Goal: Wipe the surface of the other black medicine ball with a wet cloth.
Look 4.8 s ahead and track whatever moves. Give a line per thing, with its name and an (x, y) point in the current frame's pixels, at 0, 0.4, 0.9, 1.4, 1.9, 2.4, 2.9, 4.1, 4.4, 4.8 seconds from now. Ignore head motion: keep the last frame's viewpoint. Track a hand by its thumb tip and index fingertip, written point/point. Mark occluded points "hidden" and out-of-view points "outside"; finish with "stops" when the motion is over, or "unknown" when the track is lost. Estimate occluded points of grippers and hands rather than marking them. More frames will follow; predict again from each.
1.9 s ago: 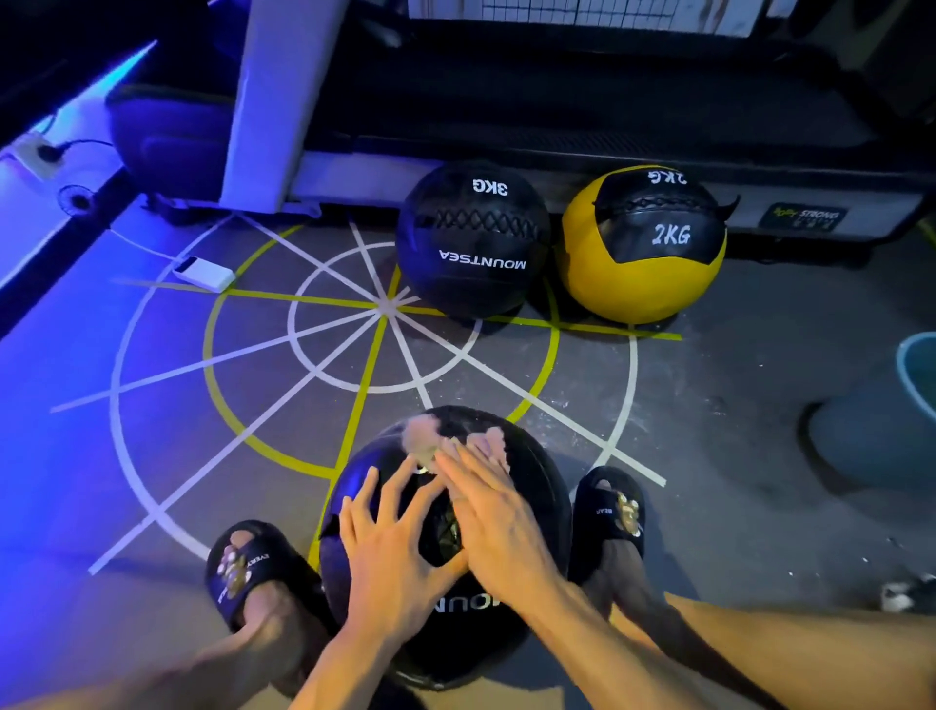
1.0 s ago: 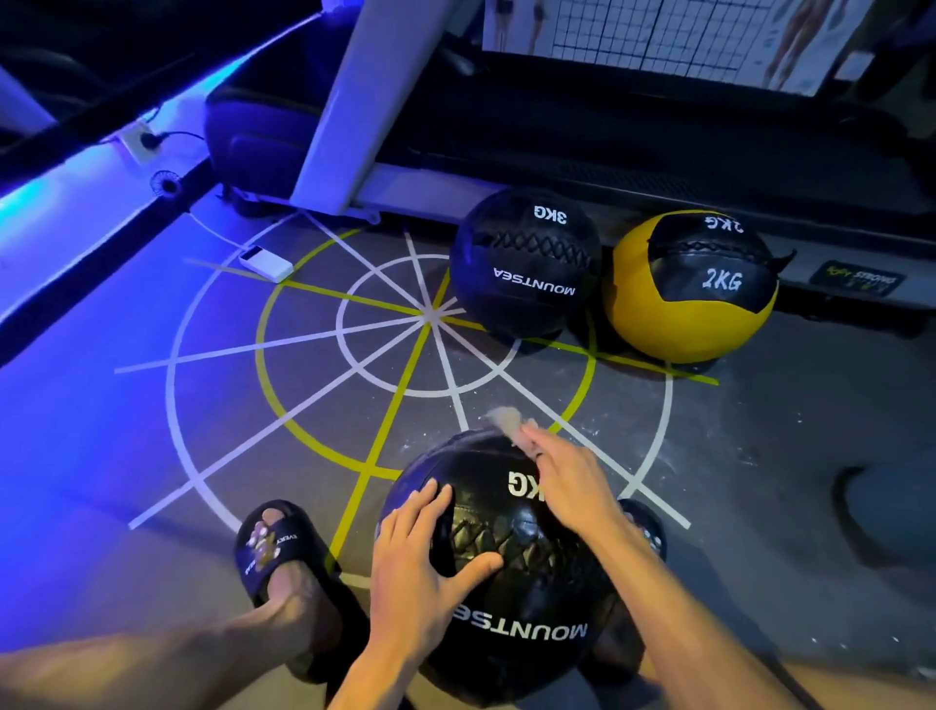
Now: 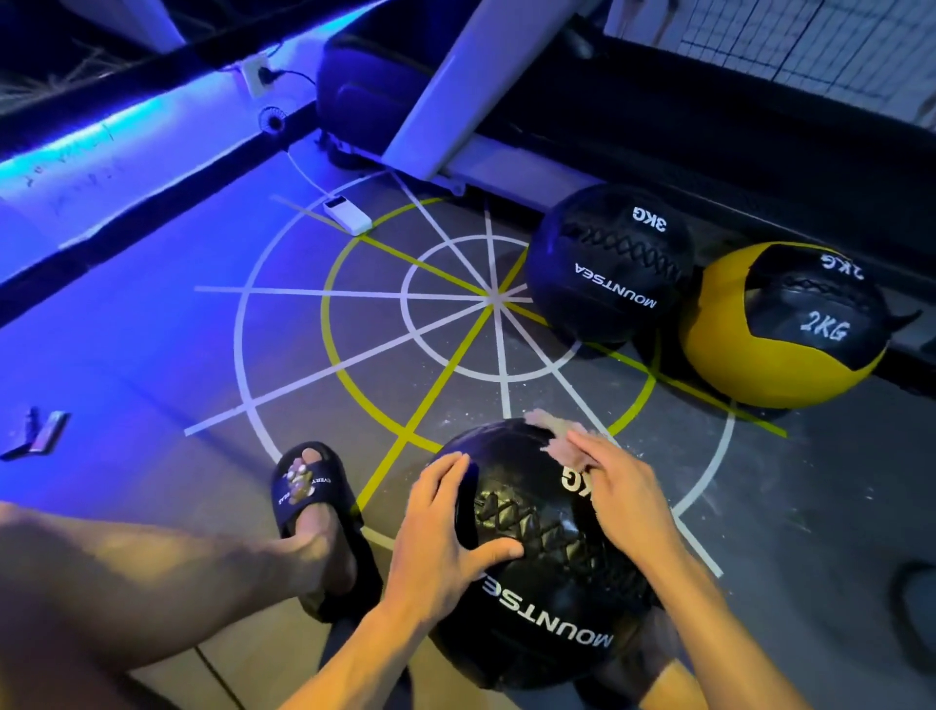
black 3KG medicine ball: (529, 553) (534, 552) (536, 553) (535, 561) (547, 556) (525, 553) (509, 529) (485, 511) (460, 448) (460, 448)
small pink and grey cloth: (560, 439) (483, 457) (527, 429) (470, 475) (619, 530) (576, 537) (622, 523) (560, 548) (579, 499) (578, 467)
left hand: (528, 547)/(470, 452) (515, 534)/(465, 446) (477, 499)/(468, 468) (453, 486)/(468, 483) (447, 467)/(459, 469) (512, 485)/(519, 450) (479, 449)/(491, 429) (466, 425)/(474, 410) (590, 493)/(589, 446) (544, 456)/(525, 465)
right hand: (599, 471)/(569, 435) (473, 507)/(446, 482) (559, 440)/(532, 409) (499, 544)/(461, 497) (636, 580)/(634, 532) (583, 578)/(586, 547) (617, 522)/(620, 496) (584, 507)/(596, 517) (598, 452)/(618, 468) (658, 439)/(664, 456)

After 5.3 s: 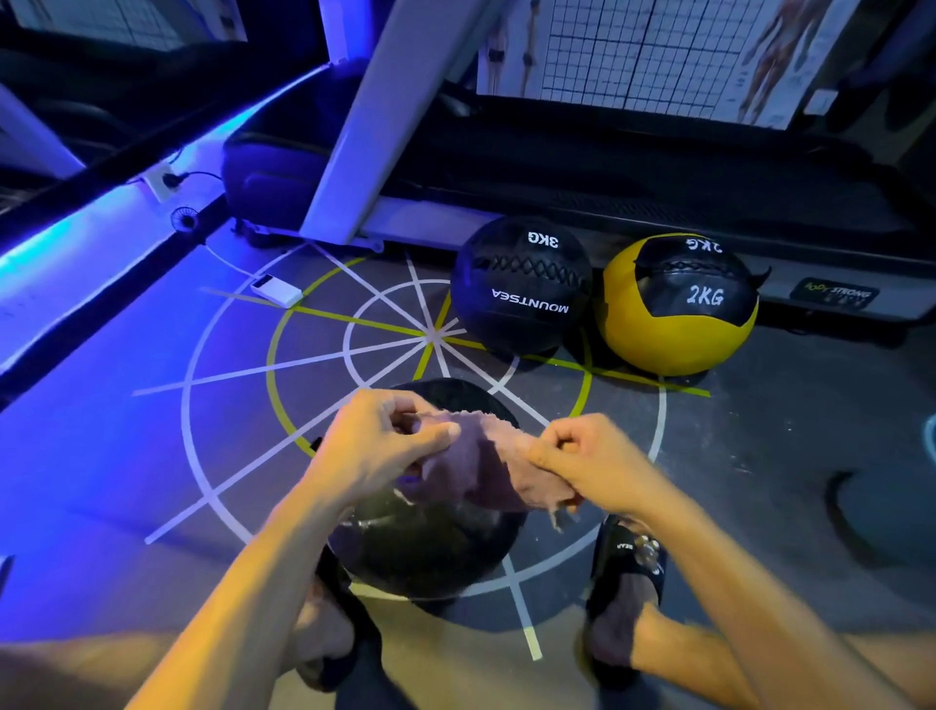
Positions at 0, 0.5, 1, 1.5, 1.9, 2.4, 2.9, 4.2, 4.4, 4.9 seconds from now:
black 3KG medicine ball: (427, 490) (427, 490) (427, 490) (427, 490) (427, 490) (427, 490) (427, 490) (428, 423) stops
small pink and grey cloth: (483, 461) (496, 460) (494, 448) (502, 503) (474, 508) (466, 486) (480, 461) (482, 397) (449, 443) (468, 427)
left hand: (457, 428)/(443, 434) (486, 448)/(489, 436) (503, 483)/(515, 466) (487, 483)/(497, 441) (460, 427)/(475, 451) (460, 469)/(451, 420) (434, 431)/(448, 412) (417, 404)/(415, 385) stops
right hand: (514, 446)/(544, 476) (497, 445)/(499, 456) (489, 437)/(486, 463) (525, 451)/(511, 460) (519, 444)/(475, 490) (491, 492)/(486, 493) (529, 445)/(507, 461) (469, 411)/(478, 384) (436, 478)/(444, 438) (455, 466)/(464, 419)

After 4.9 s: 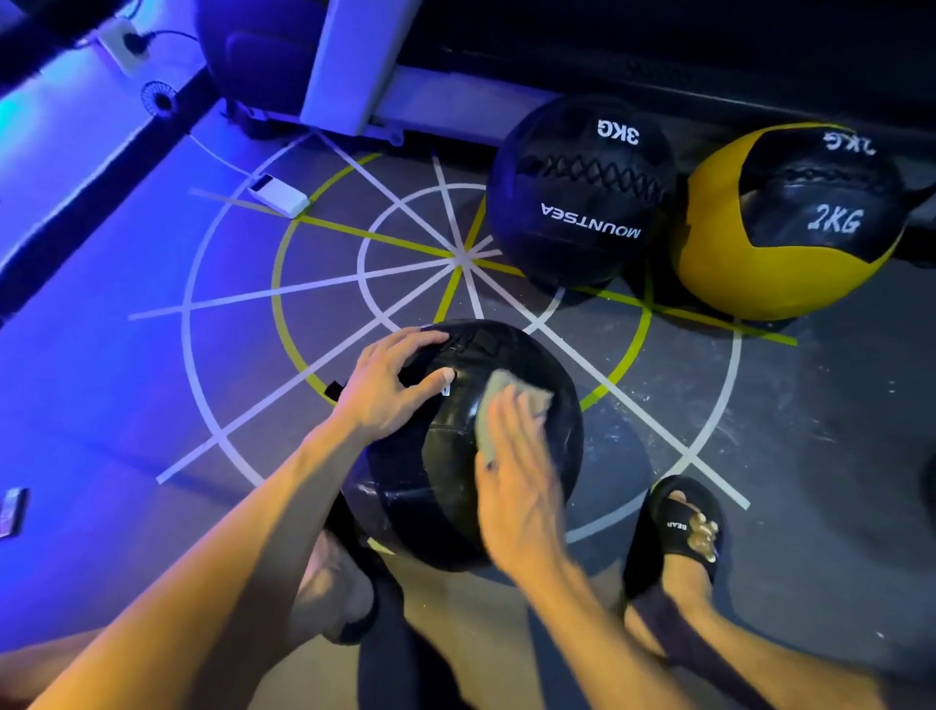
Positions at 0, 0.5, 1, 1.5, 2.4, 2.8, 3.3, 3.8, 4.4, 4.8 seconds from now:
black 3KG medicine ball: (459, 445) (492, 452) (507, 463) (535, 469) (549, 485) (547, 478) (549, 472) (564, 468) (558, 452) (548, 454)
small pink and grey cloth: (509, 405) (625, 431) (508, 478) (581, 440) (659, 418) (648, 441) (590, 481) (546, 536) (617, 481) (646, 468)
left hand: (451, 366)/(445, 334) (500, 368)/(494, 332) (513, 396)/(512, 349) (512, 369)/(527, 357) (503, 420)/(520, 381) (510, 404)/(527, 367) (513, 403)/(520, 357) (541, 390)/(545, 347) (519, 370)/(517, 332) (517, 383)/(495, 333)
right hand: (491, 456)/(504, 394) (629, 448)/(613, 419) (519, 553)/(496, 477) (577, 490)/(573, 428) (637, 444)/(648, 398) (644, 473)/(612, 451) (586, 556)/(579, 479) (559, 600)/(545, 529) (601, 547)/(613, 480) (604, 484)/(636, 450)

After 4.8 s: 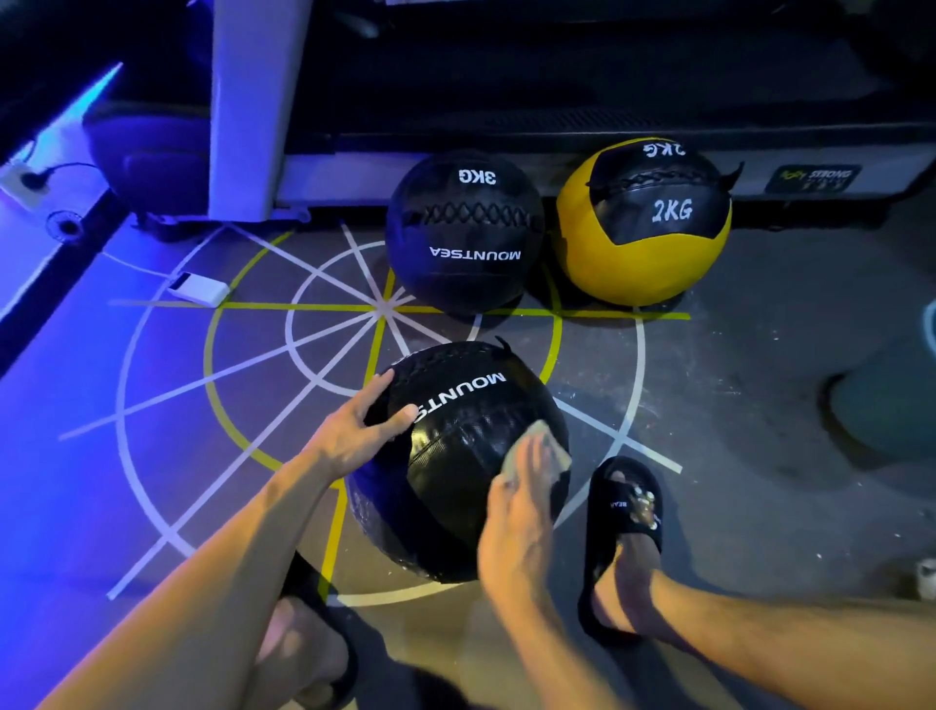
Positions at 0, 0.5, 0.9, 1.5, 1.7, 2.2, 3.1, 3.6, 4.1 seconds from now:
black 3KG medicine ball: (456, 461) (444, 472) (450, 475) (450, 507) (451, 514) (443, 540) (443, 530) (444, 550) (445, 574)
small pink and grey cloth: (537, 451) (533, 423) (523, 392) (477, 437) (488, 406) (555, 391) (499, 404) (492, 483) (485, 510)
left hand: (415, 405)/(394, 367) (390, 442)/(373, 394) (397, 450)/(377, 398) (404, 508)/(378, 441) (410, 520)/(380, 457) (393, 559)/(362, 494) (445, 526)/(403, 456) (457, 562)/(414, 483) (431, 557)/(404, 524)
right hand: (500, 474)/(530, 438) (510, 429)/(534, 407) (521, 397)/(519, 390) (441, 471)/(451, 416) (494, 408)/(493, 391) (570, 389)/(560, 390) (513, 420)/(490, 406) (511, 524)/(486, 501) (512, 549)/(476, 526)

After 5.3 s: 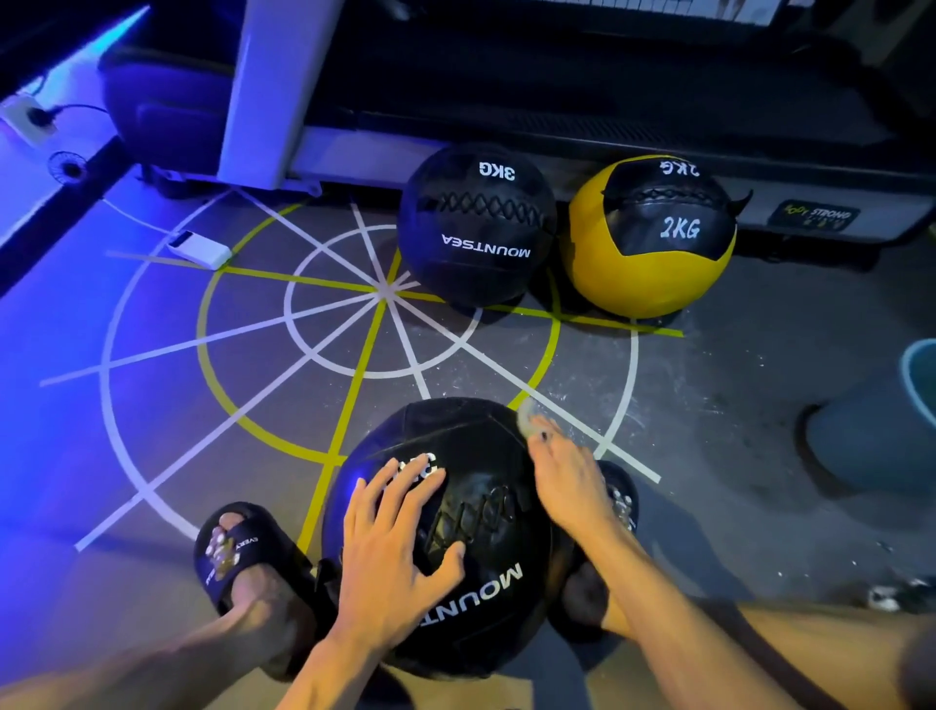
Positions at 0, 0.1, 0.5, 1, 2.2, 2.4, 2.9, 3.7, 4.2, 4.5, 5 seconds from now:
black 3KG medicine ball: (446, 537) (442, 539) (447, 545) (461, 553) (472, 563) (475, 564) (469, 558) (486, 574) (496, 568) (494, 568) (487, 590)
small pink and grey cloth: (531, 423) (530, 424) (554, 445) (428, 432) (461, 446) (505, 424) (541, 446) (485, 500) (494, 420) (511, 414) (468, 447)
left hand: (457, 541)/(440, 471) (454, 542)/(437, 472) (464, 555)/(445, 481) (498, 576)/(477, 504) (493, 595)/(463, 498) (493, 605)/(465, 507) (464, 563)/(449, 495) (432, 564)/(397, 490) (452, 570)/(412, 485) (447, 569)/(411, 489) (450, 586)/(410, 493)
right hand: (538, 437)/(535, 412) (533, 438)/(535, 412) (563, 466)/(551, 435) (429, 461)/(406, 436) (463, 493)/(444, 444) (523, 449)/(508, 409) (562, 474)/(542, 436) (524, 562)/(483, 502) (499, 427)/(487, 433) (523, 414)/(525, 425) (486, 469)/(465, 437)

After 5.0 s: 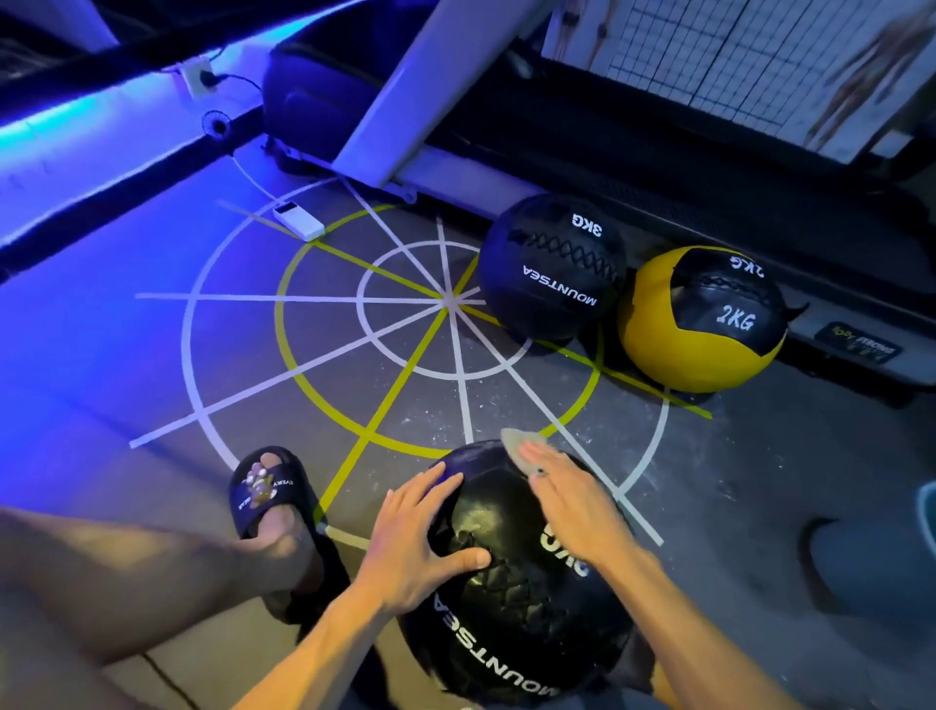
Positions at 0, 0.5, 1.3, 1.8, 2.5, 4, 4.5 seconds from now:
black 3KG medicine ball: (515, 572) (530, 570) (533, 558) (528, 554) (524, 560) (537, 592) (534, 591)
small pink and grey cloth: (522, 447) (498, 438) (525, 430) (547, 431) (561, 448) (495, 450) (465, 464)
left hand: (490, 555)/(462, 472) (518, 554)/(485, 484) (508, 528)/(490, 471) (489, 517)/(480, 464) (483, 490)/(459, 449) (522, 540)/(500, 479) (527, 543)/(509, 497)
right hand: (536, 469)/(520, 438) (503, 449)/(490, 460) (531, 429)/(530, 438) (561, 435)/(535, 422) (574, 473)/(555, 448) (494, 456)/(488, 468) (469, 472)/(466, 481)

